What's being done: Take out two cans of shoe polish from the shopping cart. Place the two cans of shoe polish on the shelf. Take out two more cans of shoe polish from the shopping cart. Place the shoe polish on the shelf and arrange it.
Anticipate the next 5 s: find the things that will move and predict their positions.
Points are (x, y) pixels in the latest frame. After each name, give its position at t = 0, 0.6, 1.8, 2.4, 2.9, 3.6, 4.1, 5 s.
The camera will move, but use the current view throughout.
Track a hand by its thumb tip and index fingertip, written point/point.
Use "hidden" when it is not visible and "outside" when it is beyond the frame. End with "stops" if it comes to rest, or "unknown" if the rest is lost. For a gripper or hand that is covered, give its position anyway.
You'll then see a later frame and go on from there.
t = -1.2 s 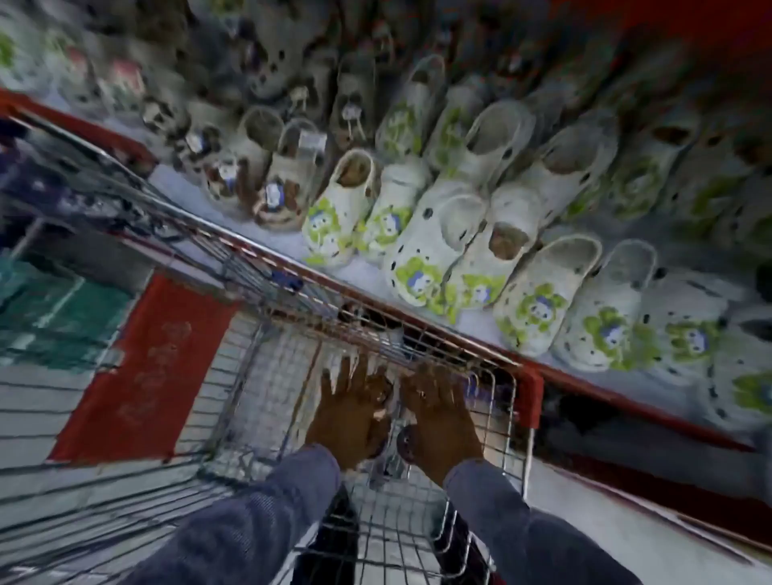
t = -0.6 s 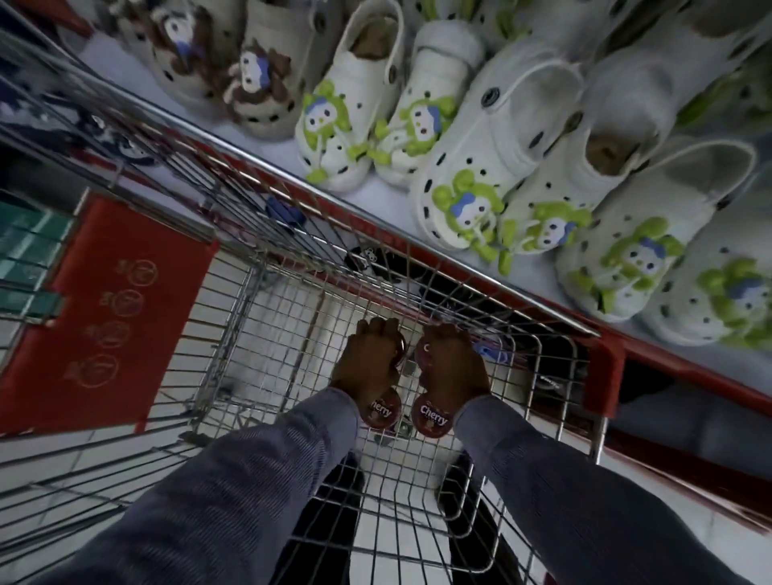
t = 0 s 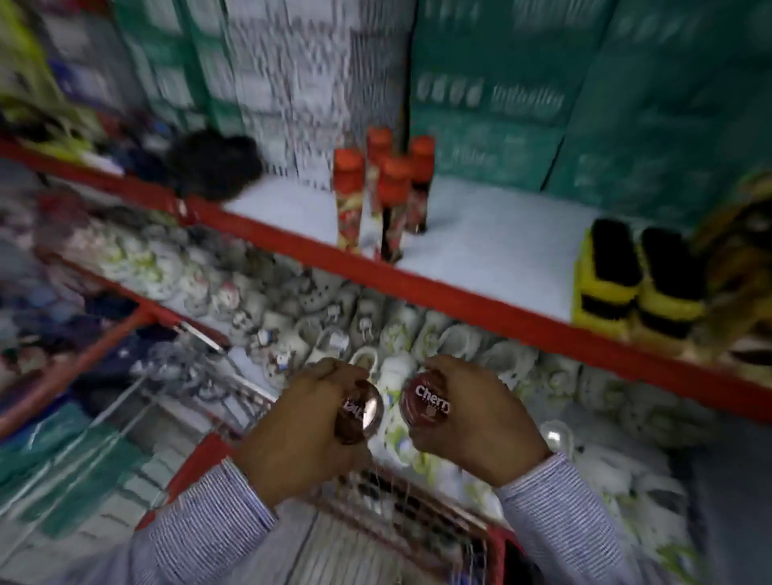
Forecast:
round Cherry shoe polish tin: (357, 413) (464, 230) (454, 239) stops
round Cherry shoe polish tin: (427, 399) (513, 239) (512, 249) (512, 249) (512, 249) (512, 249) (512, 249) (504, 248)
round Cherry shoe polish tin: outside outside outside outside outside (416, 305) (456, 259) (449, 272)
round Cherry shoe polish tin: outside outside outside outside outside (500, 308) (497, 272) (501, 285)
left hand: (365, 461)/(370, 376) (477, 259)/(473, 207) (406, 477)/(411, 414) outside outside/(355, 566) (430, 348)/(434, 270) (470, 271)/(457, 226) (474, 236)/(482, 233)
right hand: (409, 444)/(416, 377) (497, 265)/(518, 221) (444, 487)/(447, 426) outside outside/(392, 578) (464, 348)/(493, 271) (486, 270)/(508, 254) (499, 247)/(494, 240)

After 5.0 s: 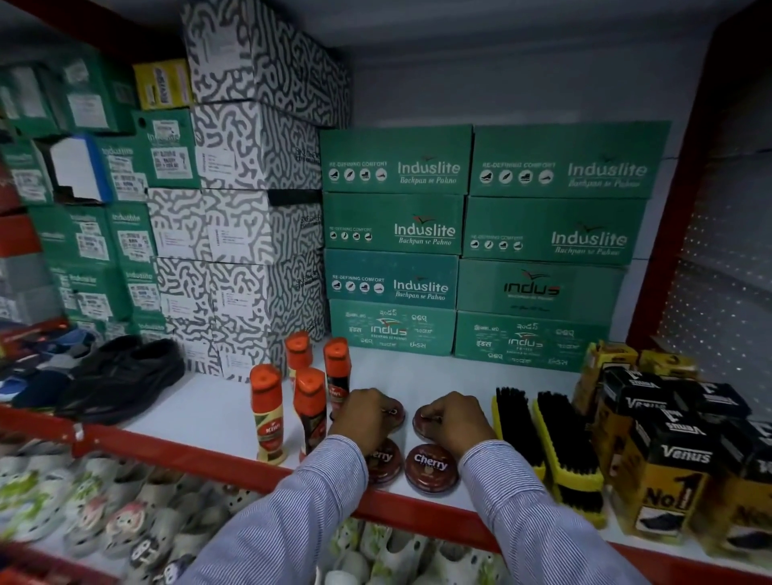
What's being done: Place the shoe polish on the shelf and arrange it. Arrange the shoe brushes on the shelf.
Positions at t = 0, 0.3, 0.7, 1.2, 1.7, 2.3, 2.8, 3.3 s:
yellow shoe brush with black bristles: (517, 434) (517, 434) (517, 434) (517, 434) (517, 434) (515, 443) (528, 449) (565, 449)
left hand: (397, 418)/(405, 412) (388, 416)/(397, 411) (390, 470)/(393, 456) (395, 466)/(395, 454) (393, 469)/(390, 463) (520, 472)/(537, 426) (525, 475)/(542, 437) (663, 441)/(679, 394)
right hand: (422, 427)/(417, 419) (433, 425)/(426, 411) (407, 475)/(412, 458) (418, 481)/(418, 458) (426, 479)/(422, 457) (576, 473)/(558, 425) (590, 470)/(559, 421) (756, 436)/(746, 375)

